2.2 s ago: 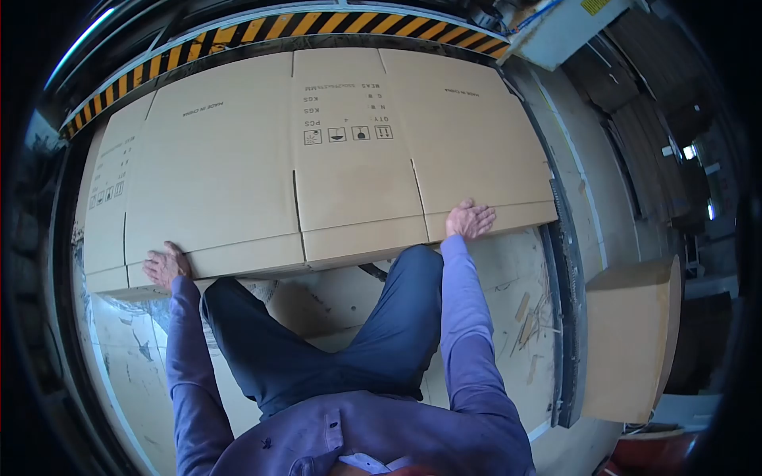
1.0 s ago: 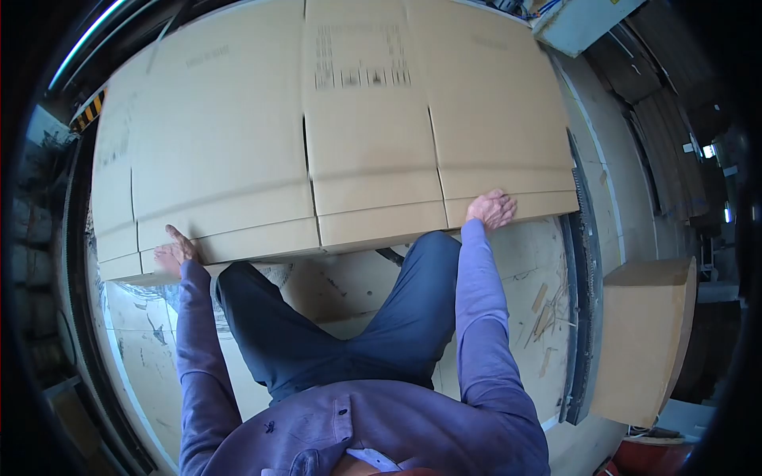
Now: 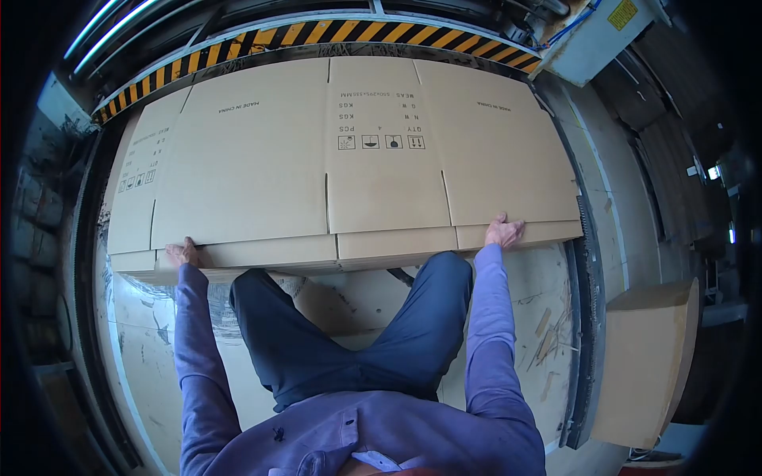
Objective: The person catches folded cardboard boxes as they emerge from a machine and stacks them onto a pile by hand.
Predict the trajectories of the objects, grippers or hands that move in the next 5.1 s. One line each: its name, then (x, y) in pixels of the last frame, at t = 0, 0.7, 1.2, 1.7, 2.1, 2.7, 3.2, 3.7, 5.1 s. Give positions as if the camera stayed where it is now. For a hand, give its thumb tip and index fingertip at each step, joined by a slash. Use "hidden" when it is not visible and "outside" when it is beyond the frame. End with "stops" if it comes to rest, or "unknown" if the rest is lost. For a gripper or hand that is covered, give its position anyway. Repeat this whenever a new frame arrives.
flat printed cardboard box: hidden hidden hidden (340, 153) (352, 147) (353, 145) (300, 156) (313, 140) hidden
left hand: (188, 237)/(171, 245) (191, 237)/(175, 243) (187, 236)/(165, 245) (168, 236)/(165, 257) (181, 235)/(178, 246) (195, 245)/(179, 241) (184, 239)/(166, 247) (186, 240)/(167, 245) (184, 231)/(170, 245)

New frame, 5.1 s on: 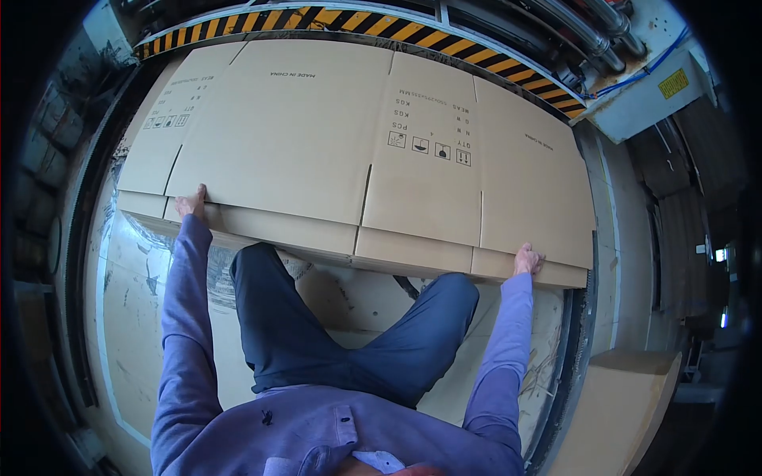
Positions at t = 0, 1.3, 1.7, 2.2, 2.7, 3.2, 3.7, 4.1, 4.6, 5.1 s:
flat printed cardboard box: (371, 131) (373, 149) hidden hidden hidden hidden hidden hidden hidden hidden
flat printed cardboard box: hidden (392, 39) (370, 138) (373, 133) (367, 136) (367, 136) (367, 136) hidden hidden hidden
flat printed cardboard box: hidden hidden hidden hidden hidden hidden hidden (362, 126) (368, 141) (380, 139)
left hand: (202, 186)/(184, 196) (191, 193)/(180, 192) (188, 188)/(180, 199) (196, 183)/(179, 196) (244, 376)/(241, 376) (259, 418)/(261, 422) (263, 425)/(265, 428) (248, 394)/(251, 399) (195, 197)/(201, 211) (216, 182)/(207, 203)
right hand: (527, 243)/(544, 257) (537, 251)/(545, 259) (535, 251)/(544, 259) (532, 248)/(545, 257) (423, 397)/(427, 400) (395, 409)/(393, 414) (400, 415)/(397, 417) (412, 404)/(409, 406) (521, 265)/(519, 275) (528, 246)/(522, 259)

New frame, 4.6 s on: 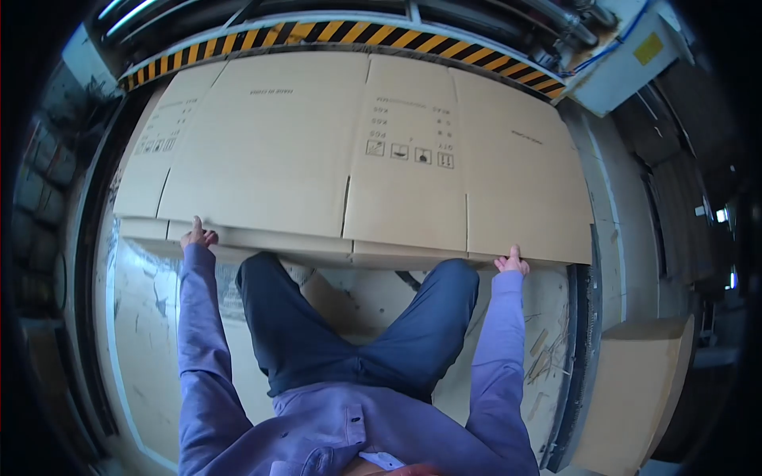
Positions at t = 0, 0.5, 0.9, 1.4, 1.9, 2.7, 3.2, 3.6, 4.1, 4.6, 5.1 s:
flat printed cardboard box: (355, 145) (366, 142) (367, 143) (354, 140) (347, 212) hidden hidden hidden hidden hidden hidden
flat printed cardboard box: hidden hidden hidden hidden (330, 97) (334, 140) (336, 141) (373, 137) (373, 139) (360, 216) (346, 216)
flat printed cardboard box: hidden hidden hidden hidden hidden hidden hidden hidden hidden (375, 127) (357, 126)
left hand: (195, 216)/(202, 229) (213, 199)/(207, 220) (217, 198)/(210, 218) (207, 219)/(205, 222) (189, 209)/(197, 216) (190, 201)/(189, 215) (189, 206)/(192, 215) (190, 202)/(198, 212) (187, 205)/(192, 216) (176, 201)/(187, 216) (189, 188)/(201, 198)
right hand: (517, 245)/(517, 256) (521, 226)/(518, 239) (517, 228)/(515, 229) (520, 231)/(524, 234) (529, 228)/(532, 233) (520, 218)/(531, 236) (523, 219)/(529, 233) (529, 229)/(540, 239) (536, 230)/(538, 238) (540, 227)/(536, 235) (522, 215)/(527, 229)

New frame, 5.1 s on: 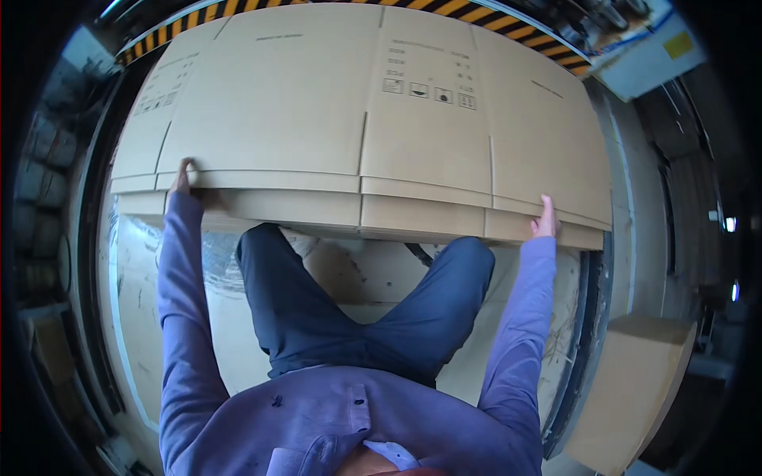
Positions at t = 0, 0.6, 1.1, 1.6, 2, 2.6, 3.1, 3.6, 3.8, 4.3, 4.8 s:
flat printed cardboard box: (369, 88) (362, 103) (363, 101) (356, 102) (351, 169) (362, 169) (368, 170) (362, 165) (366, 169) (366, 167) (369, 173)
flat printed cardboard box: hidden hidden hidden outside outside (370, 66) (384, 70) (392, 68) (387, 70) (369, 130) hidden
flat printed cardboard box: hidden hidden hidden hidden hidden hidden hidden hidden hidden (381, 43) (385, 77)
left hand: (185, 158)/(198, 168) (189, 169)/(193, 173) (186, 170)/(190, 173) (184, 175)/(188, 178) (170, 170)/(177, 184) (189, 168)/(192, 177) (197, 161)/(209, 176) (191, 161)/(200, 170) (196, 164)/(205, 170) (191, 165)/(209, 172) (194, 154)/(208, 163)
right hand: (544, 195)/(548, 210) (545, 197)/(548, 204) (545, 198)/(548, 205) (556, 201)/(552, 208) (567, 200)/(560, 208) (548, 198)/(550, 206) (552, 194)/(548, 201) (559, 197)/(549, 203) (556, 200)/(547, 197) (564, 205)/(545, 199) (553, 197)/(542, 197)

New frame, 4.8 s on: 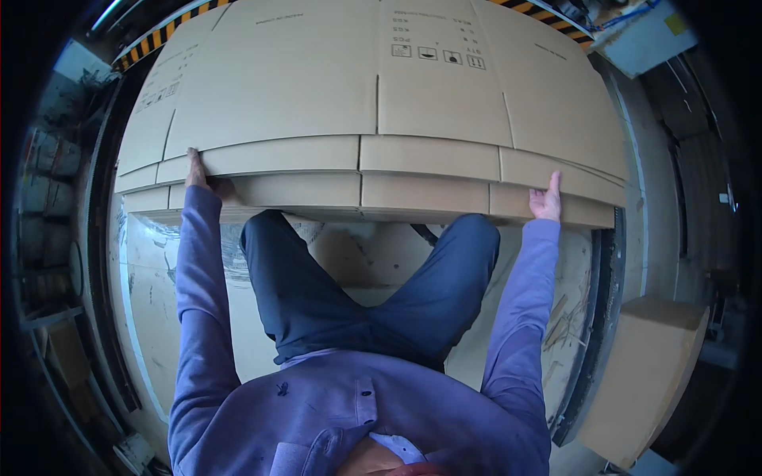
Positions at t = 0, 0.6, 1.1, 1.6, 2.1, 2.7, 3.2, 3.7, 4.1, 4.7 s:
flat printed cardboard box: (369, 155) (367, 182) (358, 178) (365, 175) stops
flat printed cardboard box: (379, 57) (381, 84) (368, 84) (373, 80) (376, 138) (373, 142) (378, 128) (377, 130) hidden hidden
left hand: (193, 147)/(208, 155) (186, 173)/(206, 177) (186, 170)/(204, 173) (178, 182)/(191, 202) (170, 145)/(181, 159) (187, 124)/(190, 145) (188, 132)/(185, 145) (188, 116)/(195, 127) (196, 135)/(198, 140) (191, 143)/(195, 146)
right hand: (559, 172)/(548, 173) (554, 202)/(550, 200) (554, 200)/(549, 198) (557, 211)/(561, 219) (572, 178)/(558, 188) (564, 165)/(563, 181) (559, 150)/(566, 164) (549, 124)/(551, 134) (546, 147)/(544, 152) (552, 152)/(553, 154)

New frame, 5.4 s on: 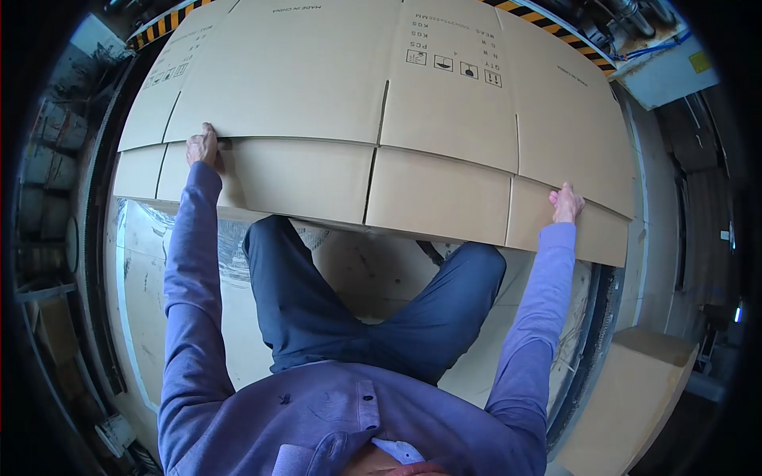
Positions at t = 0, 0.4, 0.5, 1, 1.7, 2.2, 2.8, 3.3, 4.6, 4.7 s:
flat printed cardboard box: (387, 62) (393, 62) (393, 62) (389, 61) (387, 126) hidden hidden hidden hidden hidden
flat printed cardboard box: hidden hidden hidden hidden (396, 39) (400, 64) (378, 60) (395, 67) hidden hidden
left hand: (206, 124)/(204, 141) (210, 122)/(207, 143) (210, 123)/(209, 145) (215, 128)/(216, 143) (185, 126)/(206, 144) (212, 121)/(211, 139) (214, 119)/(214, 133) (211, 123)/(214, 137) (209, 113)/(214, 133) (211, 112)/(214, 129)
right hand: (567, 182)/(563, 192) (570, 183)/(561, 193) (571, 184)/(560, 192) (568, 185)/(560, 190) (585, 183)/(571, 190) (567, 173)/(562, 193) (569, 170)/(559, 191) (571, 180)/(567, 186) (566, 164)/(563, 174) (568, 164)/(565, 173)

